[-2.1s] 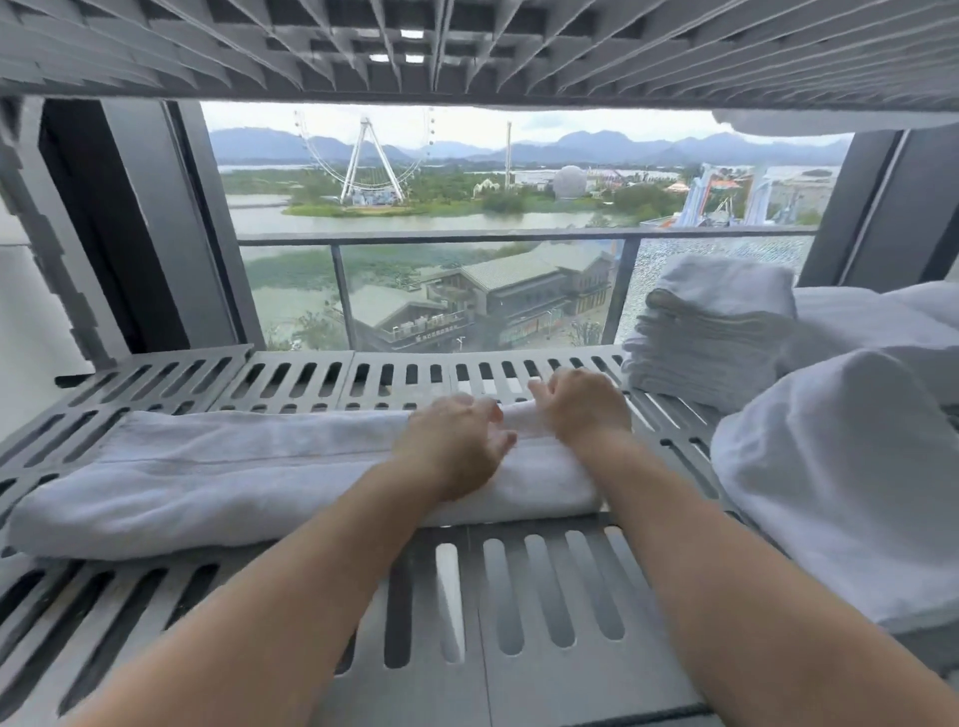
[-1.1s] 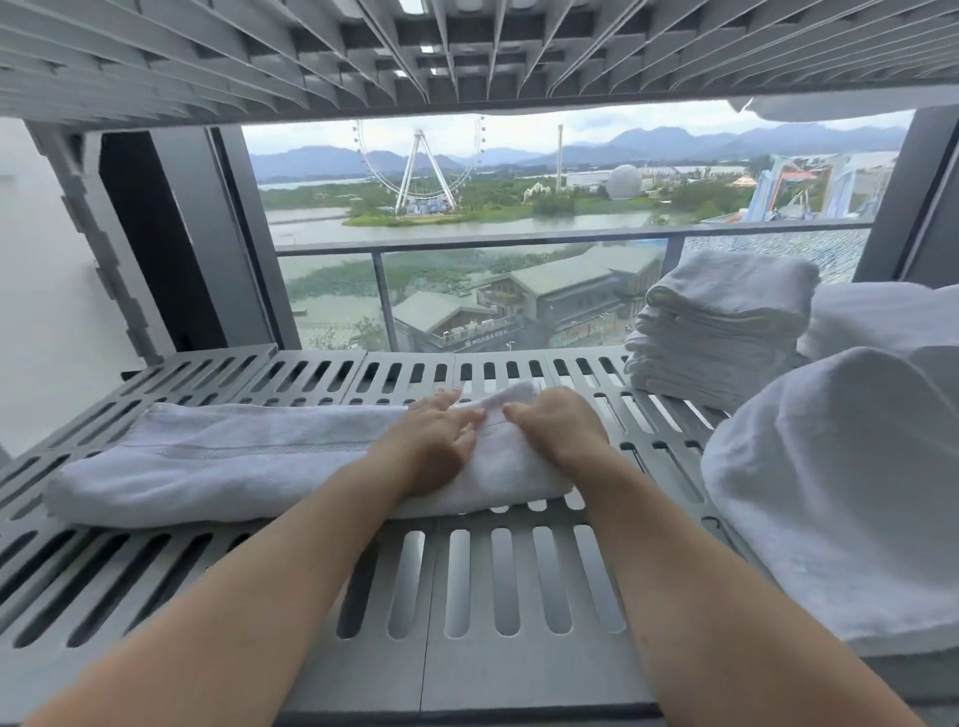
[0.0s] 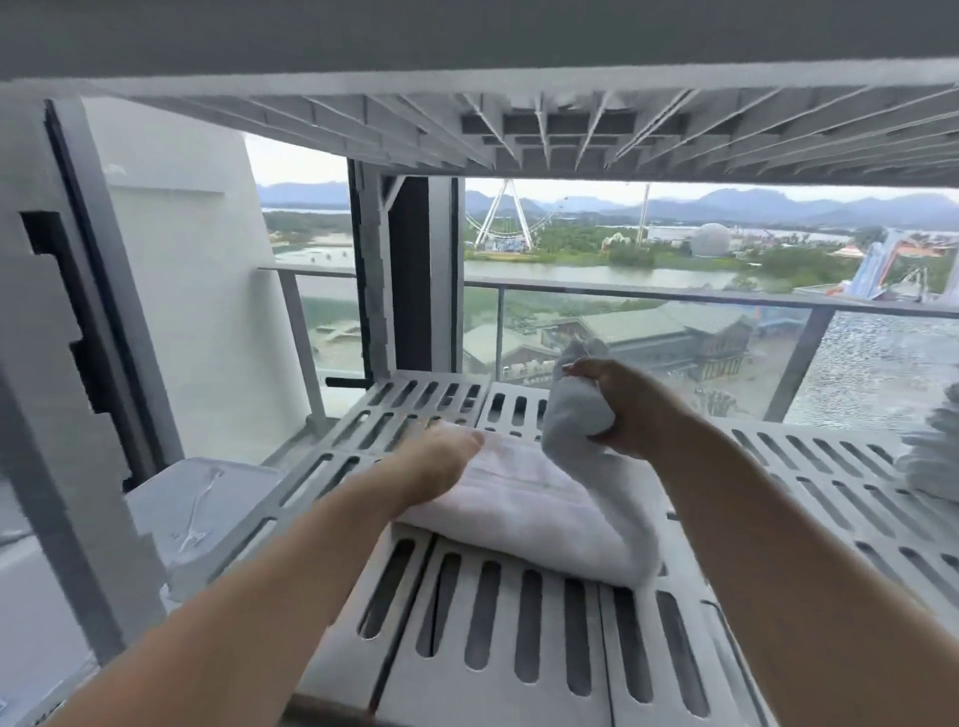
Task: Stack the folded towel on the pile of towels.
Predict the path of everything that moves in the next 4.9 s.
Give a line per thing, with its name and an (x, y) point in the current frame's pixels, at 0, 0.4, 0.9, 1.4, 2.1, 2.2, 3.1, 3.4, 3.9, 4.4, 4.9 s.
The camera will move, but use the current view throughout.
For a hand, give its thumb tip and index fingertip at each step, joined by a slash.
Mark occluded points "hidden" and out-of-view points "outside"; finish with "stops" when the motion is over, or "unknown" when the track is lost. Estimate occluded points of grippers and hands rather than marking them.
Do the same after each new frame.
white folded towel: (554, 502) (497, 492) (512, 478) (530, 481) (589, 530) (601, 541) (652, 511) (788, 506) outside outside outside
left hand: (471, 437)/(469, 433) (401, 387)/(443, 426) (395, 369)/(435, 387) (494, 414)/(512, 437) (539, 497)/(563, 478) (560, 523)/(570, 498) (625, 558)/(621, 458) (763, 545)/(747, 448) outside outside outside
right hand: (560, 376)/(566, 383) (449, 421)/(459, 428) (455, 437)/(456, 432) (434, 479)/(447, 457) (610, 537)/(656, 519) (640, 546)/(726, 529) (683, 544)/(736, 483) (840, 554)/(914, 488) outside outside outside

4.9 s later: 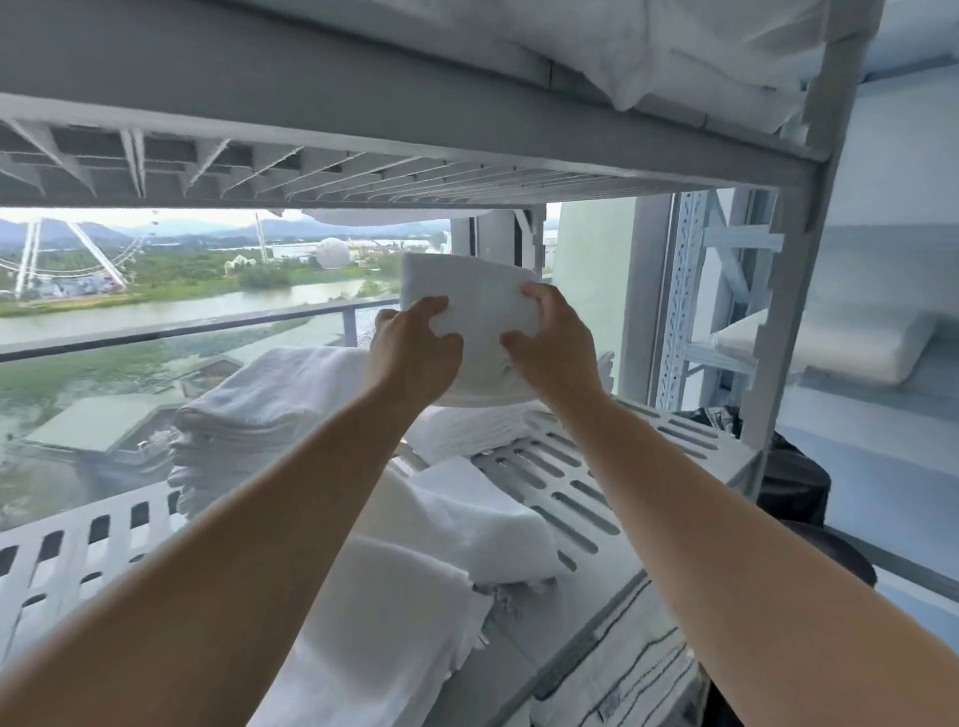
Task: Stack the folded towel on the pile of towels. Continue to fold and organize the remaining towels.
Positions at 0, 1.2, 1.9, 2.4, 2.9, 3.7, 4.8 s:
white folded towel: (474, 327) (433, 356) (428, 366) (420, 353) stops
white towel with label: (405, 585) (405, 585) (405, 585) (405, 585) (405, 585) (305, 604) outside
left hand: (450, 328)/(439, 289) (437, 366)/(431, 379) (433, 356)/(414, 346) (435, 357)/(428, 367) (397, 392)/(382, 406) (261, 600)/(251, 584) outside
right hand: (511, 336)/(523, 286) (479, 359)/(470, 340) (464, 353)/(454, 341) (488, 343)/(484, 349) (467, 385)/(471, 394) (270, 504)/(316, 550) outside

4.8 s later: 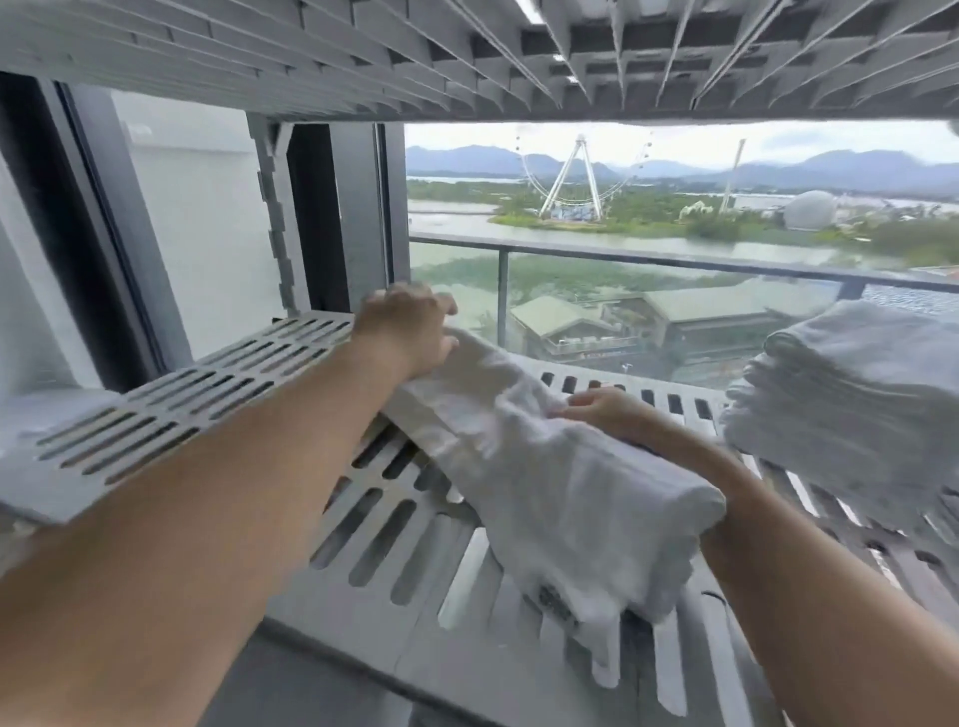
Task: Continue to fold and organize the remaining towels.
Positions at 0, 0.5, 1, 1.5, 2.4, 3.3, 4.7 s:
white towel with label: (554, 480) (530, 550) (507, 539) (527, 489) (548, 495) (506, 519) (485, 489)
left hand: (456, 336)/(451, 306) (471, 384)/(464, 364) (433, 366)/(429, 391) (441, 396)/(459, 392) (514, 452)/(504, 442) (392, 404)/(398, 367) (424, 437)/(394, 393)
right hand: (551, 429)/(574, 450) (510, 465)/(539, 485) (392, 409)/(459, 437) (549, 372)/(536, 384) (599, 449)/(616, 500) (426, 461)/(457, 440) (427, 367)/(436, 338)

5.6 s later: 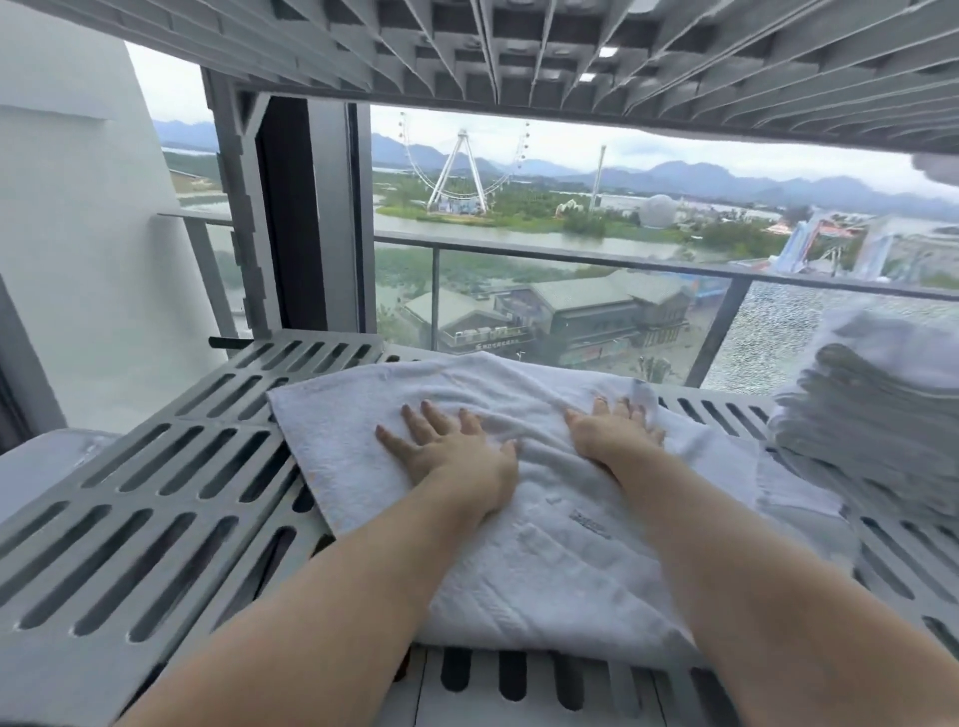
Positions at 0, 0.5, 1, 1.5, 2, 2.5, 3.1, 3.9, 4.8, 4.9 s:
white towel with label: (547, 502) (546, 514) (551, 515) (569, 534) (581, 564) (568, 584) (543, 586) (530, 600) (554, 631) (554, 631)
left hand: (511, 436)/(457, 405) (492, 421)/(479, 398) (532, 469)/(503, 458) (440, 526)/(458, 531) (349, 585)/(284, 602) outside/(505, 635) (207, 698)/(312, 662) (160, 707)/(251, 679) (455, 601)/(398, 647) (485, 561)/(465, 570)
right hand: (570, 408)/(604, 395) (630, 467)/(656, 459) (664, 481)/(662, 488) (718, 564)/(720, 546) (742, 660)/(714, 633) outside/(694, 691) outside/(730, 724) outside (777, 701)/(775, 722) (754, 632)/(738, 627)

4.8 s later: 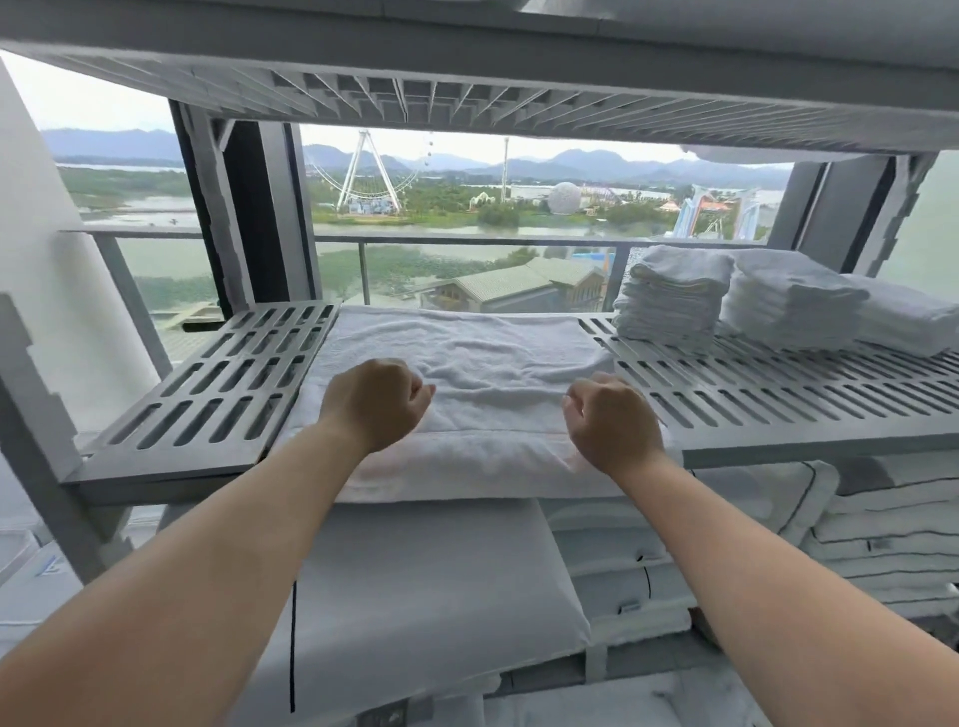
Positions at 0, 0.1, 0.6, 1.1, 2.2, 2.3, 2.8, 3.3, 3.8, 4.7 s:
white towel with label: (477, 402) (477, 402) (490, 405) (469, 394) (456, 373) (456, 372) (467, 384) (486, 410) (482, 406) (479, 413)
left hand: (427, 381)/(401, 412) (440, 372)/(430, 387) (471, 343)/(461, 336) (465, 332)/(429, 322) (413, 306)/(418, 298) (412, 304)/(416, 303) (392, 289)/(398, 299) (392, 324)/(401, 331) (381, 345)/(398, 348) (401, 351)/(378, 337)
right hand: (576, 398)/(580, 413) (572, 383)/(570, 390) (535, 346)/(536, 339) (526, 323)/(527, 332) (508, 309)/(503, 309) (509, 307)/(504, 308) (529, 297)/(525, 301) (556, 323)/(549, 321) (566, 333)/(559, 332) (566, 352)/(563, 354)

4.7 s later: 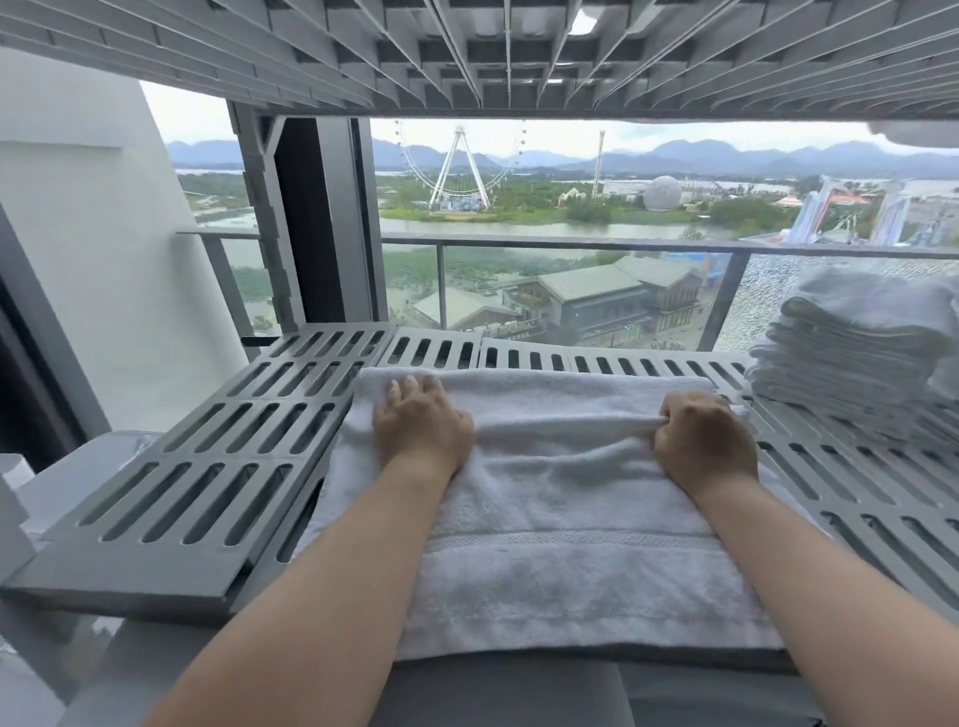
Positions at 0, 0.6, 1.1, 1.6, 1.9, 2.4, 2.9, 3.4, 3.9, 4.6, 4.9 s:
white towel with label: (547, 502) (539, 504) (542, 508) (538, 503) (537, 503) (543, 495) (557, 510) (590, 556) (590, 574) (564, 449) (537, 451)
left hand: (449, 409)/(424, 384) (531, 439)/(491, 392) (478, 413)/(490, 388) (449, 420)/(486, 400) (476, 458)/(516, 425) (416, 452)/(430, 450) (544, 580)/(526, 527) (443, 667)/(487, 643) (369, 682)/(416, 665) (400, 390)/(433, 410) (459, 397)/(469, 394)
right hand: (678, 425)/(674, 426) (687, 421)/(673, 395) (692, 417)/(670, 412) (693, 430)/(679, 430) (695, 423)/(674, 433) (678, 456)/(669, 442) (673, 536)/(687, 537) (794, 679)/(734, 616) (853, 674)/(802, 646) (759, 399)/(732, 394) (688, 407)/(682, 404)

